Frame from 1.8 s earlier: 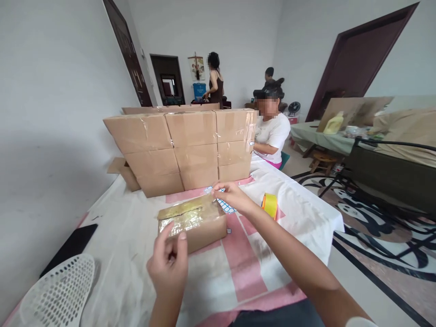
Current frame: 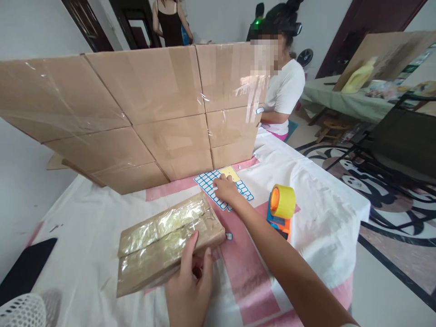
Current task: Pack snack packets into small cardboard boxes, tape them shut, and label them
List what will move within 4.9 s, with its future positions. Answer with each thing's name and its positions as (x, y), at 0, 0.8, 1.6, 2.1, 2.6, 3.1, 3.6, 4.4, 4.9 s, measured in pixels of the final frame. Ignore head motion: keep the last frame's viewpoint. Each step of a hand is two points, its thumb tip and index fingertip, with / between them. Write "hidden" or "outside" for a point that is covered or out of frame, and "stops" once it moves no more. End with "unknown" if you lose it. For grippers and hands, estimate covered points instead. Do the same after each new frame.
small white label sticker: hidden hidden hidden hidden (227, 193) (218, 215) (241, 234) (224, 257) (218, 255)

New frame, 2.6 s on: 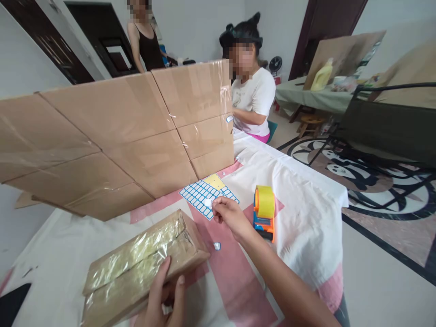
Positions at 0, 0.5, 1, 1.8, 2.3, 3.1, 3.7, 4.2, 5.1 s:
small taped cardboard box: (142, 268) (149, 258) stops
small white label sticker: (208, 203) (199, 227) (217, 243) (212, 270) (207, 269) (209, 270) (213, 260) (219, 251) (210, 255)
left hand: (179, 277)/(164, 260) (178, 283)/(163, 269) (208, 240)/(204, 244) (209, 274)/(202, 274) (210, 271)/(204, 273) (206, 277)/(205, 273) (209, 265)/(210, 264) (204, 261)/(207, 259) (211, 259)/(208, 268)
right hand: (212, 204)/(211, 210) (204, 229)/(205, 231) (221, 240)/(221, 242) (236, 212)/(235, 212) (222, 233)/(225, 238) (214, 269)/(212, 276) (221, 258)/(218, 268) (222, 249)/(226, 257) (218, 254)/(216, 253)

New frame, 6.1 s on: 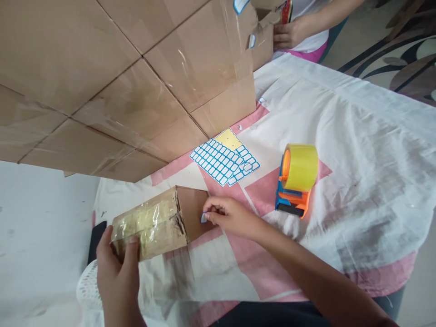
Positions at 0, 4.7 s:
right hand: (204, 217)/(204, 218) (113, 181)/(116, 175)

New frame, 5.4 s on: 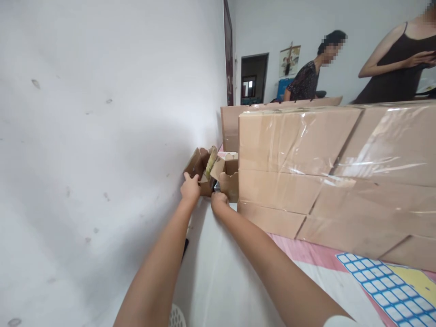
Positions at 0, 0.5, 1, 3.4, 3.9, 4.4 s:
small cardboard box with old tape on its flaps: (201, 172) (195, 181) (195, 180) outside outside outside
silver and black snack packet: (216, 186) (217, 188) (214, 186) outside hidden hidden
left hand: (201, 183)/(197, 179) (187, 194)/(189, 191) (190, 191)/(191, 189) outside unknown
right hand: (211, 204)/(215, 200) (206, 206)/(209, 198) (208, 195)/(212, 192) outside unknown

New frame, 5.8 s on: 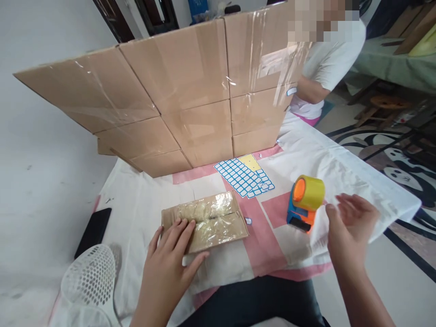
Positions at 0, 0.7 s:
orange and blue tape dispenser with yellow roll: (305, 203) (294, 210)
left hand: (204, 248)/(195, 221) (248, 263)/(253, 256)
right hand: (322, 204)/(341, 195) (297, 204)/(291, 201)

